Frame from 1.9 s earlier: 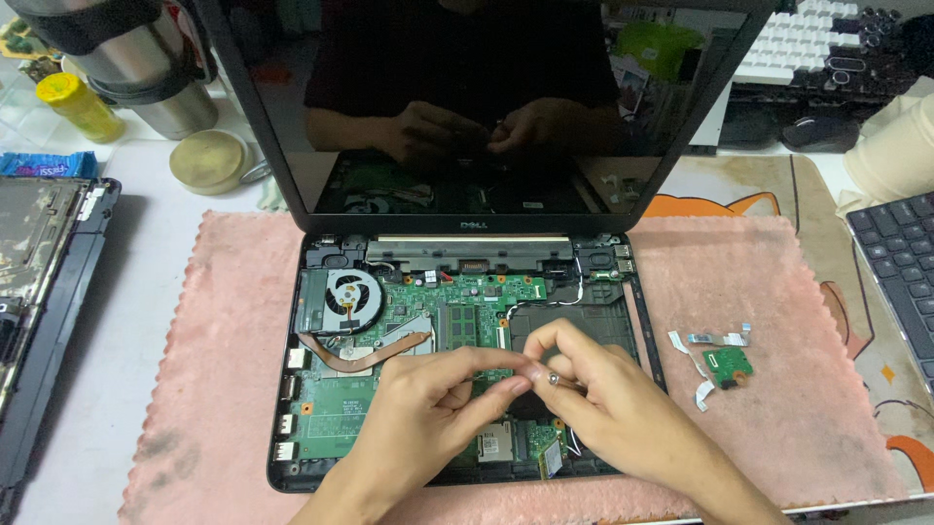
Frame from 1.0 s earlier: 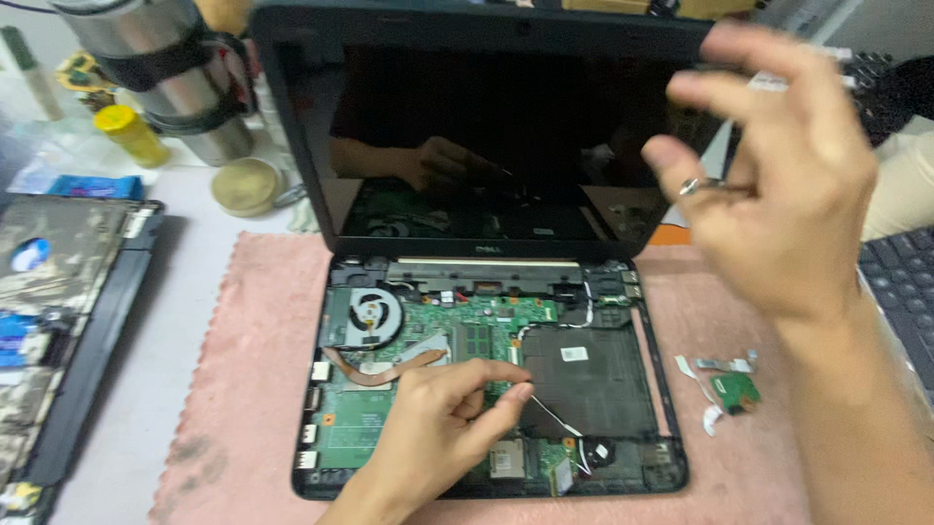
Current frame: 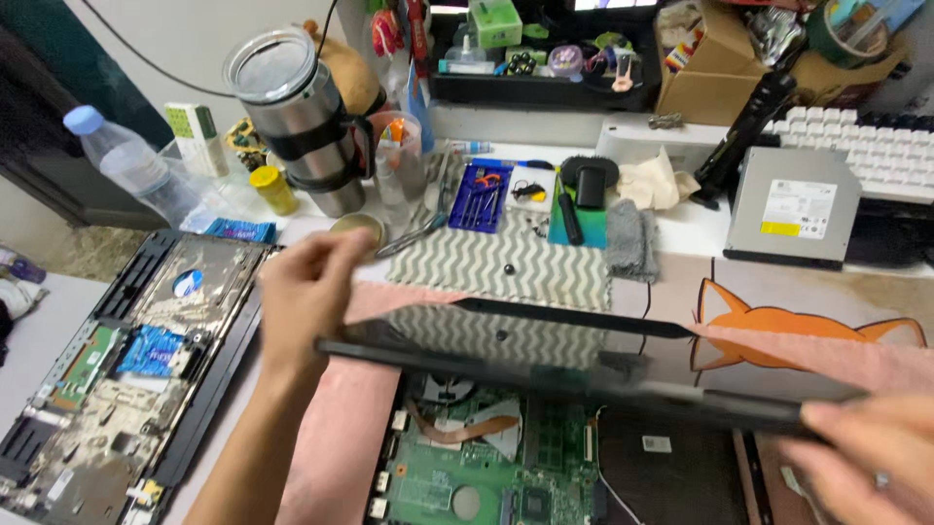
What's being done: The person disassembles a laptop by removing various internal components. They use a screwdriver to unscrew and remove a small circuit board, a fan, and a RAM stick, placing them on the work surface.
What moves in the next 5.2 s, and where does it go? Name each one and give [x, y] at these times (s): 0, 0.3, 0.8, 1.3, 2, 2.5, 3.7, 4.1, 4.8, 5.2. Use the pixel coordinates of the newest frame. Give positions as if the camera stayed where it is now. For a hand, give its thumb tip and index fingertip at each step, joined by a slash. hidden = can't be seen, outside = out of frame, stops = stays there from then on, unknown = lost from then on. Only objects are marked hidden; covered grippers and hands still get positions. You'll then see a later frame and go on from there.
black Dell laptop: [574, 376] [580, 393] [568, 387] [570, 363] [570, 327] [568, 340] stops
precision screwdriver: hidden hidden hidden hidden [806, 149] [853, 274] outside outside outside outside
left hand: [364, 239]/[371, 242] [487, 213]/[481, 220] [468, 199]/[470, 201] [443, 434]/[449, 440] [540, 494]/[525, 480] [536, 482]/[525, 479] outside outside outside outside

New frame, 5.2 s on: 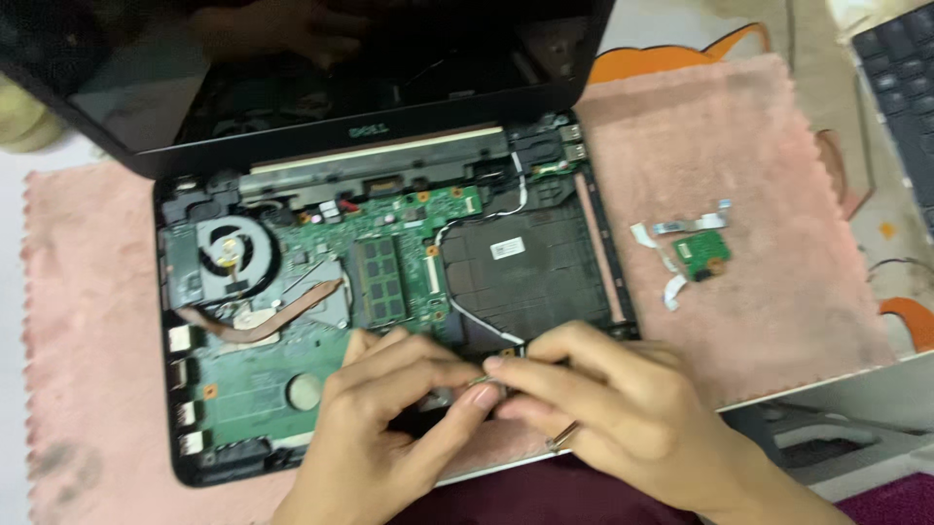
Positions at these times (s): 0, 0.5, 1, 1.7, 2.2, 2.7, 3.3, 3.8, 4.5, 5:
precision screwdriver: [563, 435] [642, 403] [554, 431] [859, 260] [863, 231] [608, 395] [578, 401] [574, 320] [592, 308] [602, 320]
small Wi-Fi card with white label: [482, 382] [506, 385] [488, 401] [781, 254] [731, 249] stops
white and black antenna cable: [439, 245] [439, 245] [439, 245] [439, 245] [439, 245] [439, 245] [439, 245] [443, 273] [447, 269] [433, 275]
thin metal pry tool: hidden hidden [439, 389] [438, 392] [446, 395] [447, 406] stops
left hand: [497, 393]/[494, 390] [480, 377]/[482, 380] [473, 368]/[470, 370] [469, 360]/[467, 364] [467, 366]/[459, 382] [468, 374]/[466, 377] [463, 371]/[457, 371] [463, 369]/[455, 375] [461, 376]/[459, 369] [461, 375]/[460, 368]
right hand: [510, 403]/[494, 362] [587, 359]/[582, 338] [512, 404]/[502, 384] [804, 255]/[810, 244] [826, 235]/[825, 218] [575, 405]/[563, 365] [541, 388]/[540, 377] [566, 324]/[546, 310] [583, 299]/[556, 286] [540, 304]/[538, 293]

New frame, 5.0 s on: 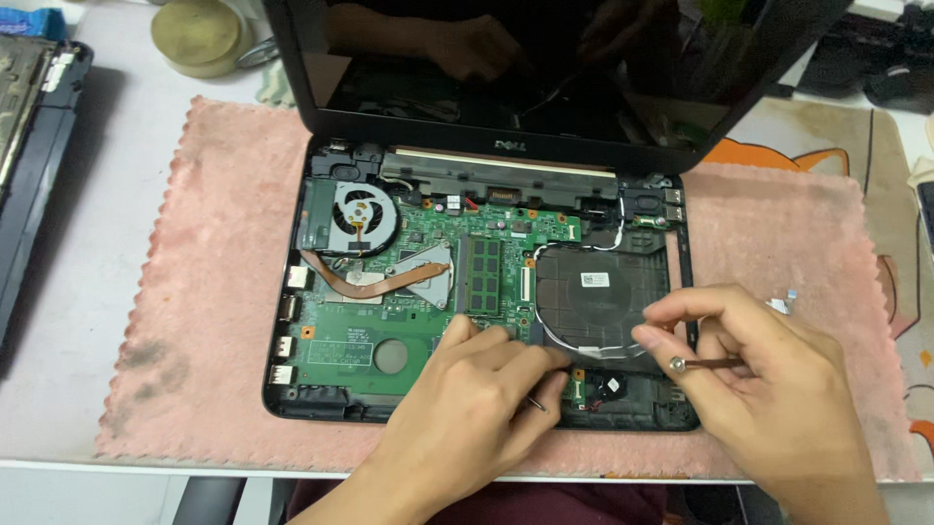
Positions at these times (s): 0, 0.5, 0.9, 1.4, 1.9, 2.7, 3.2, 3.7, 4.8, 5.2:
precision screwdriver: [708, 363] [686, 395] [679, 393] [662, 366] [703, 353] [605, 422] [599, 413] [612, 408] [656, 372] [637, 406]
black coin-cell battery with lead: [610, 385] [610, 385] [610, 385] [610, 385] [610, 385] hidden hidden hidden [638, 380] hidden
thin metal pry tool: [536, 403] [550, 396] [544, 378] [543, 371] [524, 360] [540, 371] [536, 366] [539, 366] [554, 404] [559, 410]
left hand: [560, 378]/[558, 372] [593, 366]/[583, 347] [589, 355]/[576, 354] [594, 362]/[581, 355] [580, 360]/[566, 364] [581, 369]/[556, 358] [574, 384]/[560, 357] [570, 394]/[560, 354] [612, 380]/[620, 367] [624, 392]/[625, 385]
right hand: [647, 335]/[648, 324] [620, 363]/[638, 337] [619, 368]/[616, 324] [612, 341]/[598, 324] [669, 350]/[651, 330] [604, 417]/[595, 413] [606, 401]/[607, 401] [609, 404]/[610, 401] [621, 406]/[609, 388] [612, 409]/[615, 407]

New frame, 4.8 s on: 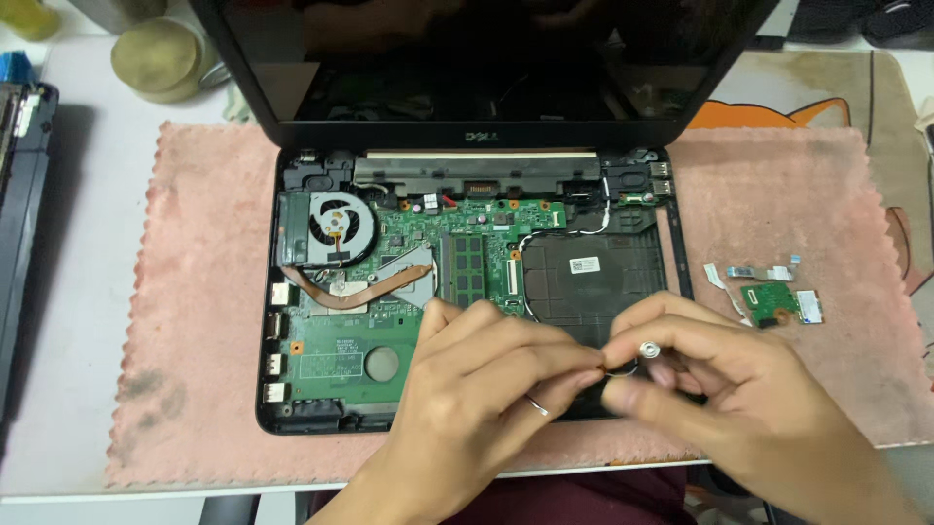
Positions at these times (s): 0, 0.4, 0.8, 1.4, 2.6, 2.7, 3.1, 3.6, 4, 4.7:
precision screwdriver: [654, 354] [637, 391] [886, 345] [871, 308] [698, 295] stops
black coin-cell battery with lead: [625, 370] hidden hidden hidden [854, 349] stops
thin metal pry tool: [536, 404] [541, 411] [507, 362] hidden hidden hidden [601, 411] [776, 341] [736, 296] [687, 303]
left hand: [593, 375]/[600, 361] [605, 387]/[607, 378] [535, 347]/[545, 323] [482, 336]/[525, 315] [528, 337]/[542, 321] [541, 347]/[549, 338] [627, 437]/[609, 414] [601, 381]/[599, 327] [604, 382]/[597, 327] [536, 339]/[543, 354]
right hand: [615, 395]/[602, 378] [602, 401]/[605, 398] [840, 325]/[844, 304] [855, 314]/[839, 305] [740, 321]/[763, 366] [731, 339]/[749, 381] [606, 447]/[622, 415] [767, 369]/[781, 344] [742, 311]/[727, 283] [693, 284]/[648, 316]

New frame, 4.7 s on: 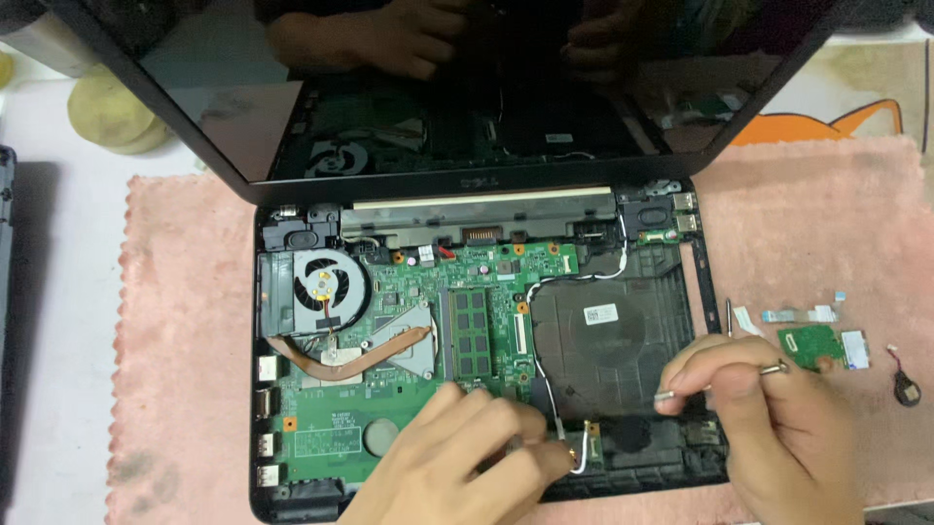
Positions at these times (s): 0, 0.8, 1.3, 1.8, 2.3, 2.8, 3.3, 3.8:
white and black antenna cable: [533, 338] [541, 365] [546, 372] [559, 329] [545, 273] [553, 269] [559, 255] [545, 239]
thin metal pry tool: [722, 381] [613, 414] [619, 388] [684, 311] [685, 282] [686, 252] [687, 223] [659, 208]
left hand: [549, 443]/[558, 458] [524, 434]/[515, 414] [515, 431]/[501, 429] [509, 431]/[498, 431] [509, 431]/[499, 431] [514, 429]/[489, 430] [519, 438]/[497, 433] [529, 464]/[509, 430]
right hand: [730, 362]/[676, 388] [574, 404]/[572, 404] [569, 388]/[590, 406] [613, 320]/[639, 344] [566, 269]/[589, 301] [593, 231]/[616, 279] [600, 227]/[618, 264] [568, 213]/[549, 241]

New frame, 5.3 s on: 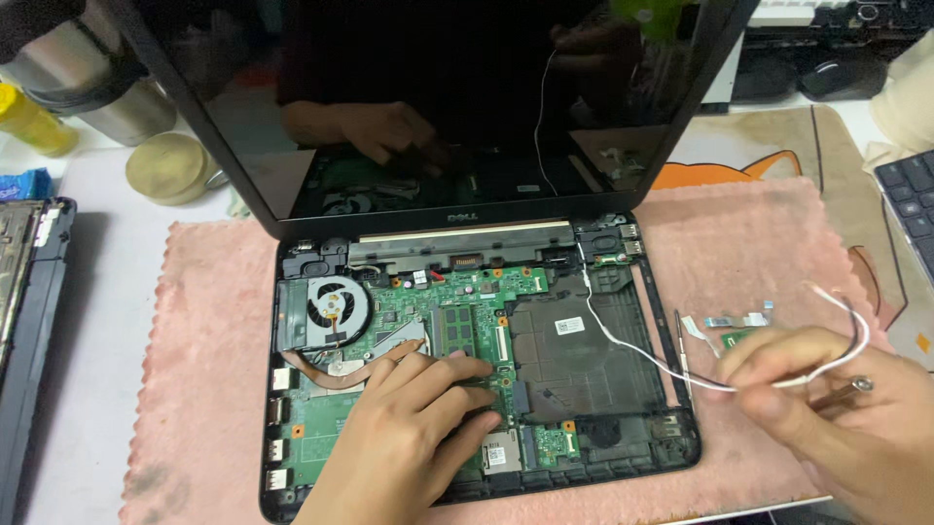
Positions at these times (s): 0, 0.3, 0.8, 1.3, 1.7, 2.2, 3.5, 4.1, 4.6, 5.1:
white and black antenna cable: [679, 373] [689, 367] [568, 410] [609, 367] [660, 303] [676, 252] [670, 202] [726, 179] [693, 248] [628, 333]
thin metal pry tool: [858, 384] [859, 401] [761, 462] [624, 302] [633, 298] [656, 266] [664, 222] hidden hidden [823, 257]
right hand: [750, 398]/[744, 386] [772, 373]/[762, 379] [710, 452]/[663, 424] [595, 308]/[583, 286] [598, 289]/[596, 286] [615, 257]/[617, 257] [622, 207]/[623, 210] [704, 177]/[705, 177] [771, 192]/[784, 176] [856, 209]/[844, 204]

